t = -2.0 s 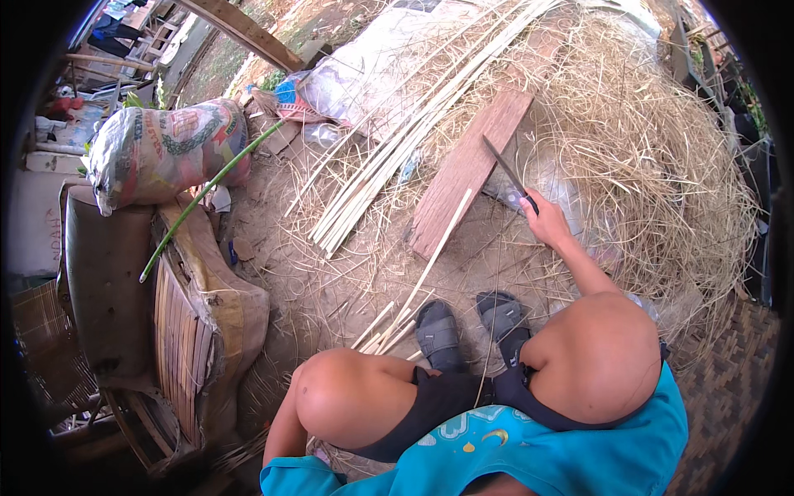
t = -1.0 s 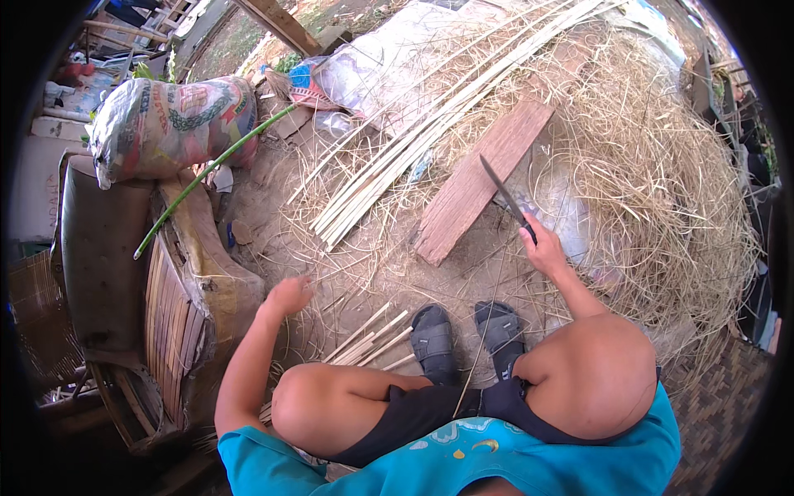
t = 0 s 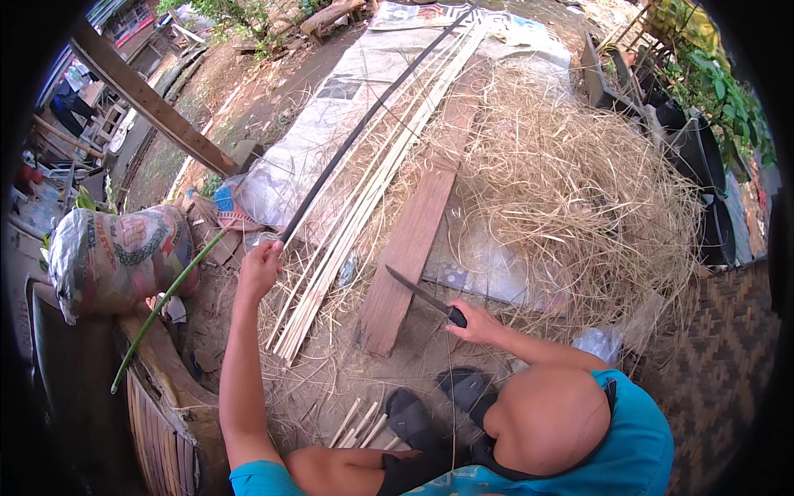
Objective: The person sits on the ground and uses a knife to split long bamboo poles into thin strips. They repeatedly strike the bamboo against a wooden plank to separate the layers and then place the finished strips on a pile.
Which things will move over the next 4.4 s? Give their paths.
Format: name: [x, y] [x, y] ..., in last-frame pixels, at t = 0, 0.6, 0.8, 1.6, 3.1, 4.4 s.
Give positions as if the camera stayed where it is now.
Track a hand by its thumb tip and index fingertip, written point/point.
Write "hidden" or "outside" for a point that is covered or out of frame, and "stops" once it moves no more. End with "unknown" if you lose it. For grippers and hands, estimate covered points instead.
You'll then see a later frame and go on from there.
black-handled knife: [428, 298] [389, 335] [411, 251] [371, 414] [382, 358] [363, 412]
bamboo strip with dark outer skin: [360, 126] [423, 225] [412, 223] [404, 229] [399, 237] [380, 253]
left hand: [280, 245]/[279, 250] [442, 216]/[435, 219] [431, 215]/[425, 211] [439, 212]/[431, 205] [443, 206]/[435, 212] [425, 213]/[419, 222]
right hand: [448, 329]/[449, 307] [434, 366]/[427, 366] [443, 292]/[443, 286] [434, 395]/[439, 399] [428, 390]/[425, 392] [420, 411]/[422, 409]

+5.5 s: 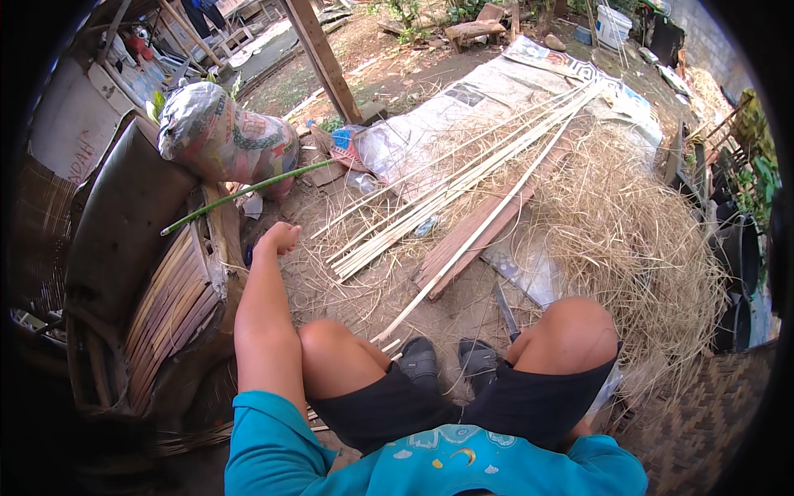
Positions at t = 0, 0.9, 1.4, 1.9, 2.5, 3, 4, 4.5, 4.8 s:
black-handled knife: [507, 316] [507, 320] [508, 321] [510, 322] [517, 260] [489, 244] [473, 262] [537, 219] [429, 317]
bamboo strip with dark outer skin: [501, 207] [501, 207] [501, 207] [501, 207] [494, 209] [500, 208] [494, 217] [498, 222] [489, 220]
left hand: [300, 228]/[295, 241] [313, 216]/[304, 227] [318, 214]/[308, 222] [347, 205]/[341, 204] [410, 310]/[409, 323] [408, 310]/[406, 325] [388, 338]/[377, 343] [385, 323]/[377, 339] [391, 327]/[383, 330]
right hand: [517, 341]/[521, 339] [528, 354]/[533, 349] [528, 355]/[533, 348] [523, 351]/[530, 342] [529, 298]/[534, 274] [500, 265]/[506, 257] [491, 283]/[494, 271] [540, 241]/[546, 241] [466, 310]/[468, 297]

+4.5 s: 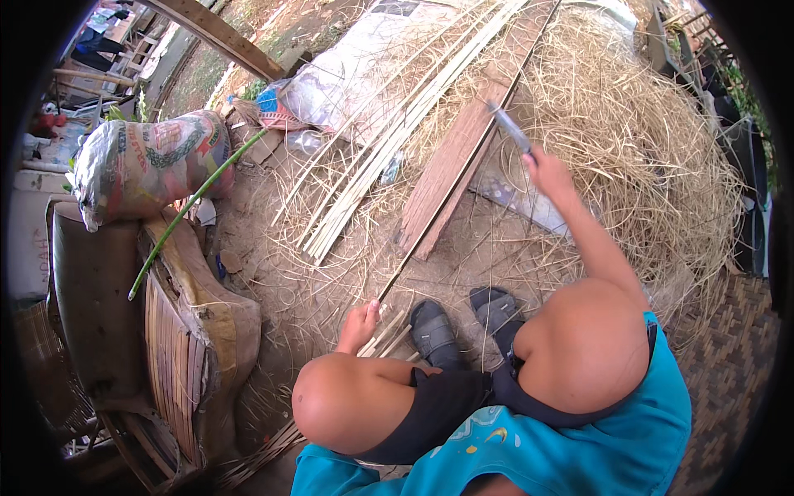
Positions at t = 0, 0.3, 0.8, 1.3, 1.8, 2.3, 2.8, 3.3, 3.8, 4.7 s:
black-handled knife: [514, 131] [421, 283] [430, 241] [480, 168] [428, 256] [433, 239] [533, 124] [547, 113] [436, 220] [544, 120]
bamboo strip with dark outer skin: [471, 157] [459, 156] [462, 164] [470, 152] [469, 162] [460, 167] [462, 157] [454, 173] [448, 179] [428, 215]
left hand: [376, 302]/[376, 319] [385, 303]/[378, 307] [355, 329]/[358, 348] [366, 307]/[369, 325] [387, 288]/[377, 294] [392, 275]/[391, 293] [375, 306]/[374, 315] [374, 314]/[371, 321] [379, 293]/[382, 311] [357, 327]/[354, 335]
right hand: [525, 157]/[531, 155] [461, 263]/[458, 246] [476, 228]/[477, 213] [495, 189]/[498, 183] [486, 209]/[488, 195] [483, 222]/[485, 208] [529, 158]/[534, 159] [537, 144]/[543, 147] [471, 225]/[470, 209] [540, 143]/[546, 138]

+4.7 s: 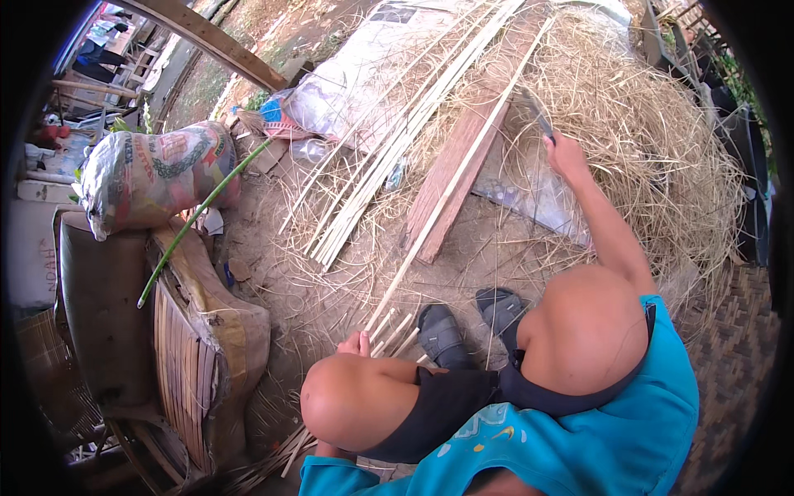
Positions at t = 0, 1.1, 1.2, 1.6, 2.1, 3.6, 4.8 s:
black-handled knife: [543, 122] [536, 116] [526, 119] [552, 119] [521, 125] [482, 164] [463, 187]
bamboo strip with dark outer skin: [432, 219] [432, 222] [427, 227] [427, 237] [418, 240] [415, 263] [403, 273]
left hand: [365, 332]/[362, 340] [361, 336]/[362, 352] [366, 328]/[366, 342] [381, 315]/[376, 323] [376, 311]/[379, 333] [387, 312]/[386, 320] [397, 284]/[395, 298]
right hand: [540, 144]/[546, 139] [545, 137]/[549, 136] [535, 142]/[541, 141] [553, 136]/[560, 135] [529, 146]/[535, 149] [495, 185]/[501, 175] [482, 207]/[484, 189]

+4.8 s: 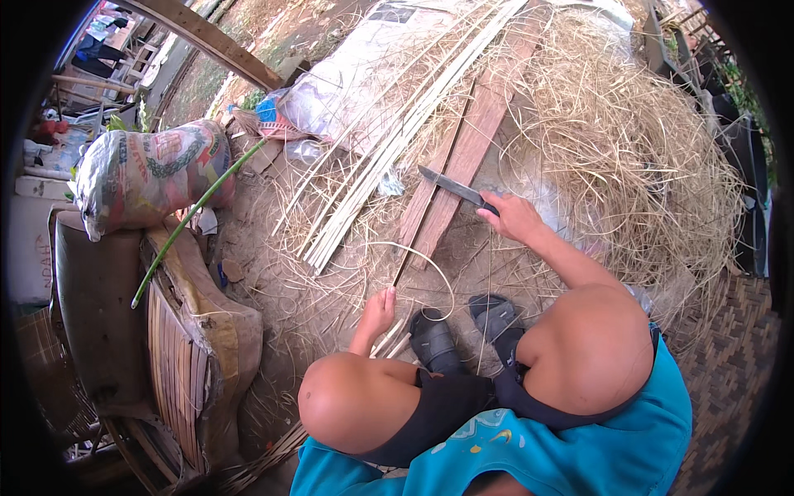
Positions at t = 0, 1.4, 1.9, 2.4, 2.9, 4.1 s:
black-handled knife: [462, 191] [455, 203] [433, 238] [446, 231] [510, 150] [428, 251]
bamboo strip with dark outer skin: [398, 275] [398, 282] [388, 292] [384, 291] [373, 308] [391, 303]
left hand: [392, 287]/[390, 300] [393, 294]/[391, 304] [380, 295]/[385, 314] [390, 281]/[393, 295] [379, 301]/[380, 319] [395, 292]/[395, 304]
right hand: [481, 212]/[483, 193] [476, 223]/[476, 206] [459, 259]/[459, 240] [479, 244]/[476, 227] [515, 178]/[518, 170] [456, 269]/[453, 249]

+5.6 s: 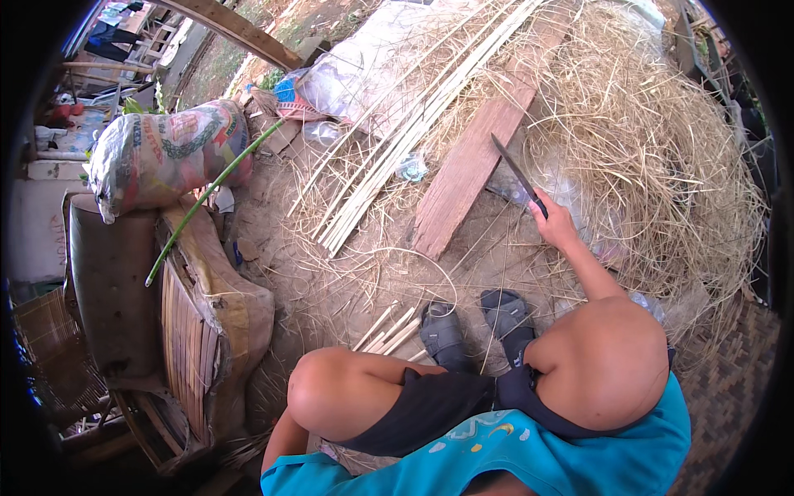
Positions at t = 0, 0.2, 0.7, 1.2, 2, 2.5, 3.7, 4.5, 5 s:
black-handled knife: [520, 176] [517, 177] [491, 210] [500, 213] [470, 160] hidden [457, 192] [434, 230] [425, 253]
bamboo strip with dark outer skin: hidden hidden [435, 89] [379, 49] [502, 123] [501, 128] [493, 135] stops
left hand: [353, 362]/[353, 367] [318, 321]/[314, 319] [391, 150]/[387, 149] [356, 85]/[342, 86] [503, 128]/[497, 134] [506, 123]/[501, 130] stops
right hand: [532, 205]/[535, 190] [526, 207]/[530, 193] [502, 241]/[505, 221] [507, 249]/[515, 234] [493, 225]/[493, 217] [473, 289]/[472, 285] [488, 251]/[486, 248] [470, 305]/[461, 287] [463, 300]/[454, 282]

